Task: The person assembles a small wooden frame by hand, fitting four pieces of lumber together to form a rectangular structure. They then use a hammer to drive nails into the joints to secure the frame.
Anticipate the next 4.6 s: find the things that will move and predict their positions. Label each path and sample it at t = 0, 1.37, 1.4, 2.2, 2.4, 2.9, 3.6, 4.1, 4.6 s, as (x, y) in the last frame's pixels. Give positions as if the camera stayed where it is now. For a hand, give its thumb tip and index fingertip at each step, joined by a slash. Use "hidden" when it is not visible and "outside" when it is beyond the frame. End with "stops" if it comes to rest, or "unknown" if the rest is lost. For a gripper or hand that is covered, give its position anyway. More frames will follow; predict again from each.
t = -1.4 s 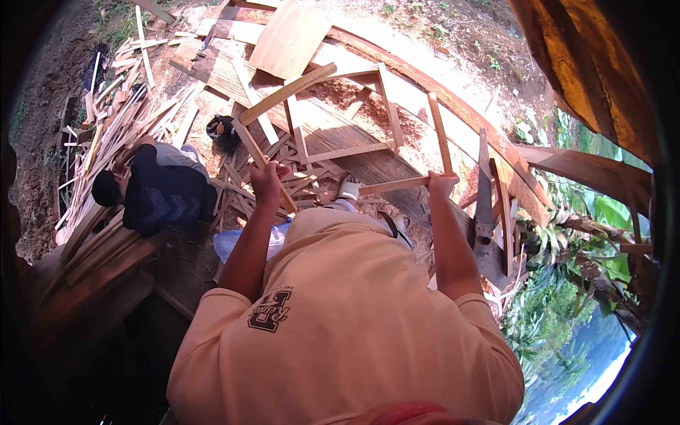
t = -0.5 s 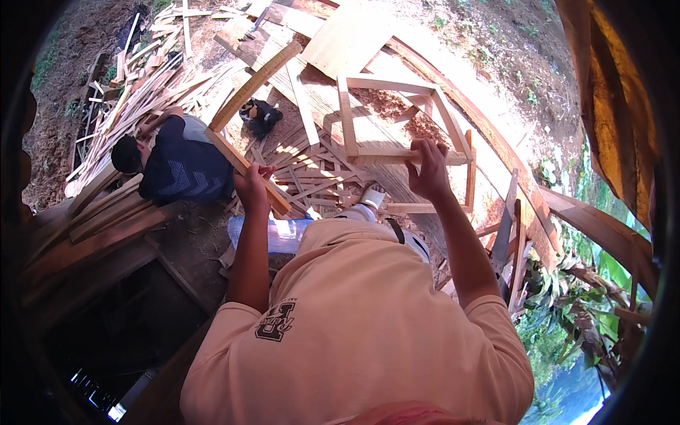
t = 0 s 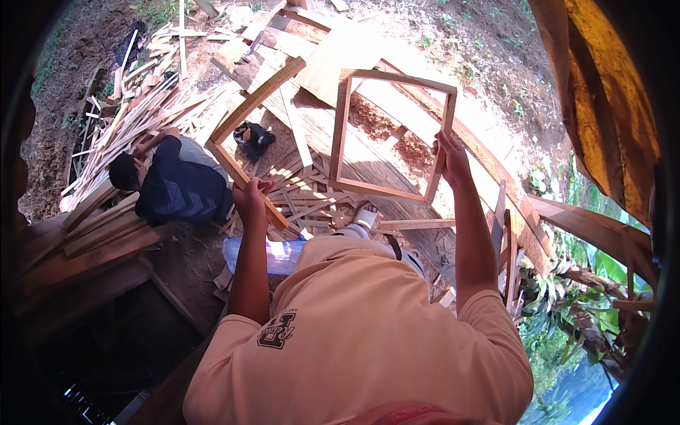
L-shaped wooden half-frame: (218, 137) (305, 106) (302, 106) (274, 131) (283, 129) (266, 139) (249, 118) (264, 118) (353, 93)
rectangular wooden frame: (391, 135) (391, 155) (391, 155) (403, 157) (404, 157) (402, 158) (450, 149) (398, 160) (396, 157)
left hand: (257, 179)/(250, 173) (315, 156)/(316, 155) (312, 158)/(311, 156) (290, 183)/(289, 181) (295, 182)/(294, 179) (282, 193)/(281, 188) (278, 172)/(272, 165) (280, 179)/(277, 171) (337, 137)/(336, 131)
right hand: (442, 134)/(435, 138) (392, 203)/(384, 209) (387, 199)/(379, 206) (398, 190)/(391, 199) (398, 190)/(390, 200) (381, 201)/(379, 192) (478, 161)/(483, 153) (435, 164)/(432, 166) (450, 236)/(446, 235)

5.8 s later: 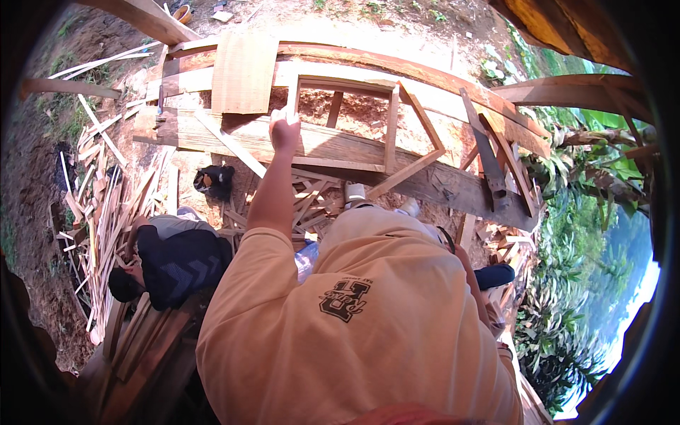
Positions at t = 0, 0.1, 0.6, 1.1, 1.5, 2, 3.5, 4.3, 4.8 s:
left hand: (296, 117)/(291, 111) (296, 117)/(291, 110) (298, 116)/(292, 111) (296, 117)/(291, 112) (295, 116)/(289, 112) (297, 118)/(289, 115) (286, 85)/(279, 85) (292, 96)/(282, 98) (292, 98)/(283, 99)

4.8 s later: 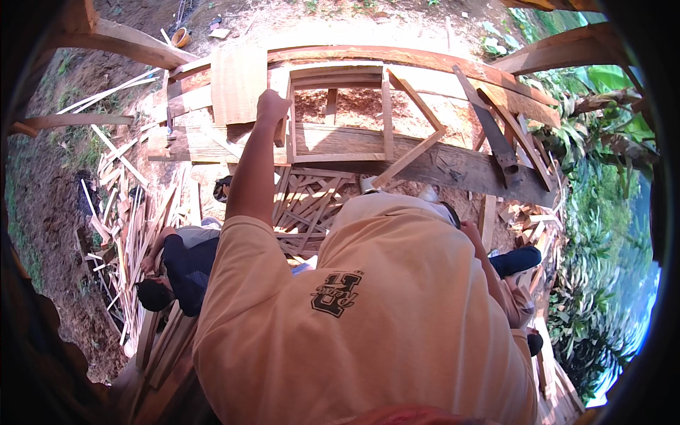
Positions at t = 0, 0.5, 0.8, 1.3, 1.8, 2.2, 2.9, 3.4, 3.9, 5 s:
L-shaped wooden half-frame: (440, 131) (440, 131) (440, 131) (440, 131) (440, 131) (440, 131) (439, 137) (426, 136) (428, 142) (482, 185)
left hand: (289, 101)/(280, 104) (291, 106)/(282, 110) (293, 112)/(286, 115) (294, 113)/(288, 113) (298, 116)/(290, 114) (279, 137)/(270, 140) (320, 200)/(319, 199) (316, 190)/(318, 187) (327, 169)/(333, 163) (363, 151)/(354, 129)
right hand: (455, 225)/(457, 226) (456, 225)/(458, 226) (456, 226)/(457, 226) (457, 227)/(458, 228) (454, 224)/(458, 222) (427, 175)/(422, 160) (412, 157)/(406, 152) (397, 152)/(385, 143) (396, 162)/(382, 151) (543, 145)/(520, 144)

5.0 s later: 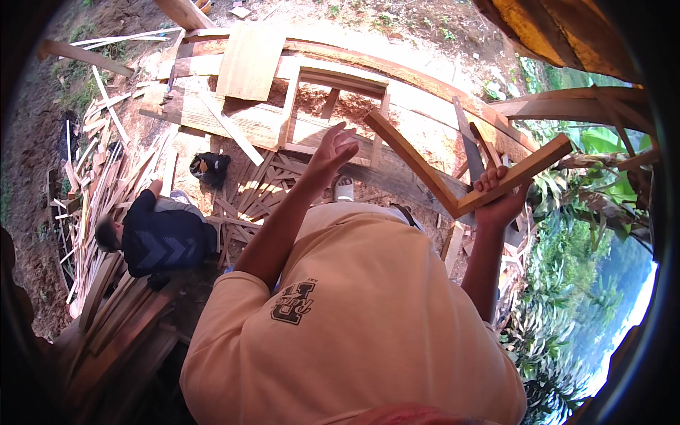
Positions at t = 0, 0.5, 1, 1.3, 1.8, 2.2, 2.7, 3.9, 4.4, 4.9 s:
L-shaped wooden half-frame: (459, 207) (445, 224) (444, 226) (446, 222) (417, 195) (391, 171) (378, 169) (372, 170) (382, 168) (392, 167)
left hand: (356, 148)/(351, 128) (423, 197)/(421, 150) (413, 176)/(396, 136) (388, 152)/(364, 119) (346, 143)/(320, 134) (276, 166)/(267, 156) (294, 132)/(281, 131) (288, 135)/(276, 136) (294, 127)/(279, 137) (293, 133)/(292, 134)
right hand: (525, 180)/(503, 175) (512, 195)/(494, 203) (511, 194)/(487, 197) (493, 172)/(466, 174) (418, 172)/(414, 168) (387, 165)/(396, 146) (375, 161)/(389, 143) (370, 161)/(386, 142) (373, 161)/(390, 146) (376, 160)/(392, 148)

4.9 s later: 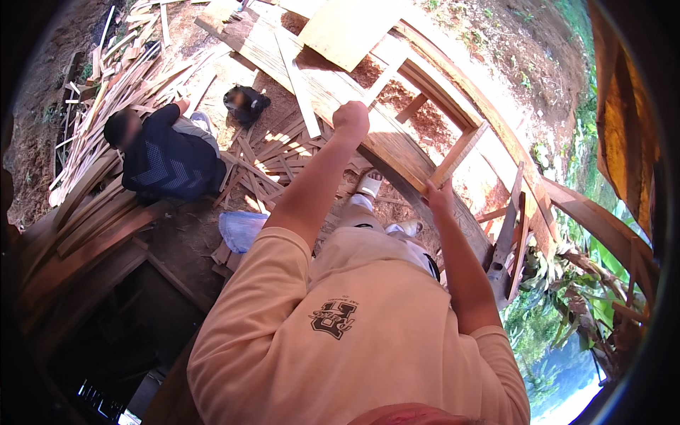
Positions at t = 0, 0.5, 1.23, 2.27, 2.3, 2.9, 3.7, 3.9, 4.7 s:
L-shaped wooden half-frame: (404, 56) (398, 58) (398, 59) (394, 56) (394, 57) (396, 58) (396, 58) (394, 59) (388, 68)
L-shaped wooden half-frame: (431, 188) (424, 187) (422, 186) (417, 191) (417, 192) (422, 191) (443, 188) (444, 180) (434, 171)
left hand: (358, 117)/(356, 117) (355, 118)/(344, 118) (359, 118)/(341, 107) (349, 117)/(340, 109) (349, 117)/(340, 109) (324, 119)/(315, 116) (332, 134)/(327, 118) (333, 141)/(329, 122) (340, 128)/(338, 116)
right hand: (426, 181)/(444, 175) (421, 182)/(441, 174) (416, 179)/(438, 172) (414, 186)/(438, 177) (415, 186)/(437, 177) (430, 180)/(436, 184) (451, 178)/(462, 174) (448, 174)/(461, 166) (433, 169)/(449, 158)

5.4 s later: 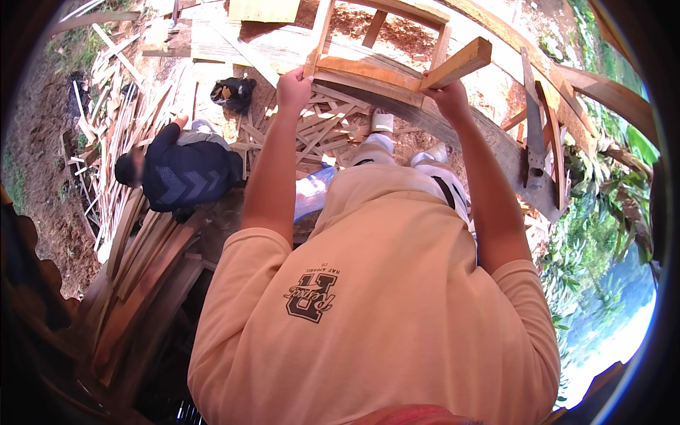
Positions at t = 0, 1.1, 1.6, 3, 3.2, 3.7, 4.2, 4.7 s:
L-shaped wooden half-frame: (325, 8) outside outside outside stops
L-shaped wooden half-frame: (424, 85) (425, 83) (425, 82) (427, 105) (425, 104) (424, 109) stops
right hand: (422, 90)/(430, 77) (424, 80)/(433, 63) (427, 68)/(430, 62) (428, 81)/(438, 80) (428, 80)/(438, 78) (428, 86)/(438, 83) stops

